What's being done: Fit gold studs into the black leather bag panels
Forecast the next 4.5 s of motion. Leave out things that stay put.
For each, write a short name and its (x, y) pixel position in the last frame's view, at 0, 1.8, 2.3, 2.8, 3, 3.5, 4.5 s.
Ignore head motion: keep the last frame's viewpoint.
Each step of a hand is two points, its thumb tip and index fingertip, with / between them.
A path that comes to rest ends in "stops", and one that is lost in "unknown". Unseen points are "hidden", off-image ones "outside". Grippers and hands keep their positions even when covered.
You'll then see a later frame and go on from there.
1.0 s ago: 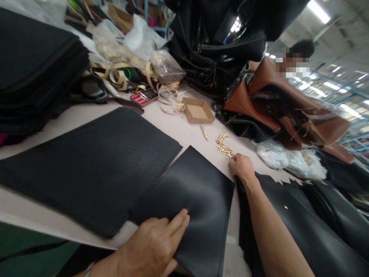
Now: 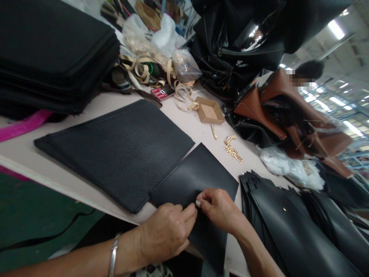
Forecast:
black leather panel: (196, 192) (315, 238) (312, 240) (295, 232) stops
gold stud: (197, 202) (306, 214) (307, 215) (294, 214) stops
handful of gold stud backs: hidden hidden hidden (195, 219) (194, 218) (179, 207) hidden
right hand: (200, 202)/(197, 206) (337, 256)/(339, 263) (320, 262)/(317, 274) unknown

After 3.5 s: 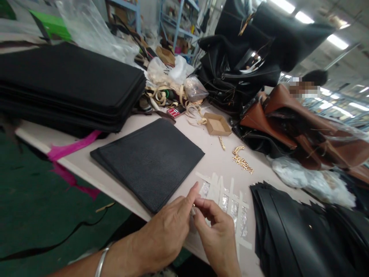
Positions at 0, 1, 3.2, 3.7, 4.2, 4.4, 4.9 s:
black leather panel: (151, 162) (151, 162) (146, 181) (143, 180) (148, 178) (153, 188) (156, 189)
left hand: (187, 219)/(198, 186) (189, 217)/(198, 201) (111, 195)/(119, 189) (114, 190)/(110, 191) (140, 182)/(140, 189) (144, 193)/(131, 208) (152, 194)/(140, 217)
right hand: (196, 211)/(190, 202) (198, 220)/(186, 218) (154, 162)/(153, 165) (154, 172)/(154, 169) (155, 172)/(157, 172) (162, 180)/(164, 180) (163, 187)/(163, 188)

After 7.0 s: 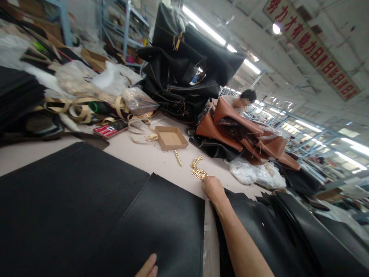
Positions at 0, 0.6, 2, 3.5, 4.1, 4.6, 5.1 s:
black leather panel: hidden (154, 249) (158, 248) hidden (219, 274) (274, 266) (274, 266)
gold stud: hidden hidden (155, 266) (157, 262) outside hidden hidden
right hand: (201, 184)/(204, 181) (202, 180)/(206, 178) (162, 262)/(157, 273) (210, 244)/(213, 227) (257, 259)/(249, 210) (285, 253)/(280, 232) outside

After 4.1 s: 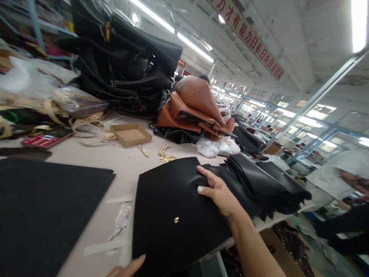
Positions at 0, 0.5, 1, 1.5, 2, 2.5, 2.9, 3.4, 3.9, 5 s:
black leather panel: (179, 212) (216, 189) stops
black leather panel: (46, 212) (46, 212) (46, 212) (46, 212) (24, 259) (3, 270) outside (73, 231) (124, 225) (130, 224)
gold stud: (176, 220) hidden hidden hidden hidden hidden hidden hidden (229, 200) (229, 200)
handful of gold stud backs: hidden (118, 266) outside outside hidden hidden hidden hidden hidden hidden
right hand: (200, 192)/(198, 168) (226, 187)/(226, 178) outside (49, 244)/(60, 239) outside outside outside unknown

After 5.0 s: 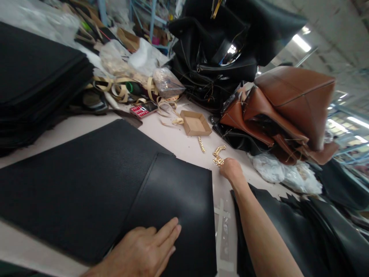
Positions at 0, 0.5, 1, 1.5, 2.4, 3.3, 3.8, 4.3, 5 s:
black leather panel: (176, 215) (173, 215) (174, 211) (176, 209) (176, 207) (167, 202) (267, 217) outside outside
gold stud: hidden (204, 195) (181, 224) (182, 224) (183, 230) (172, 219) (241, 189) (300, 237) hidden
left hand: (167, 246)/(181, 232) (168, 251)/(180, 235) (167, 258)/(177, 241) (164, 258)/(174, 244) (162, 263)/(174, 246) unknown
right hand: (218, 166)/(223, 165) (203, 195)/(201, 197) (181, 227)/(175, 232) (181, 225)/(178, 232) (181, 225)/(180, 232) (181, 181)/(185, 162) (327, 230)/(306, 219) outside (158, 272)/(147, 256)

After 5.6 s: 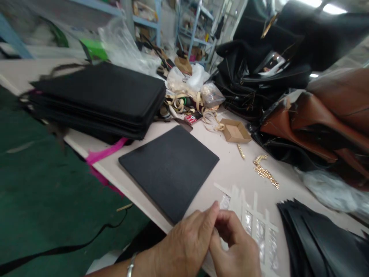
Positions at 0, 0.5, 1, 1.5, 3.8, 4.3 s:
black leather panel: (170, 169) (170, 169) (170, 169) (156, 188) hidden hidden
left hand: (210, 234)/(221, 205) (178, 207)/(189, 182) (128, 199)/(136, 193) (143, 191)/(148, 201) unknown

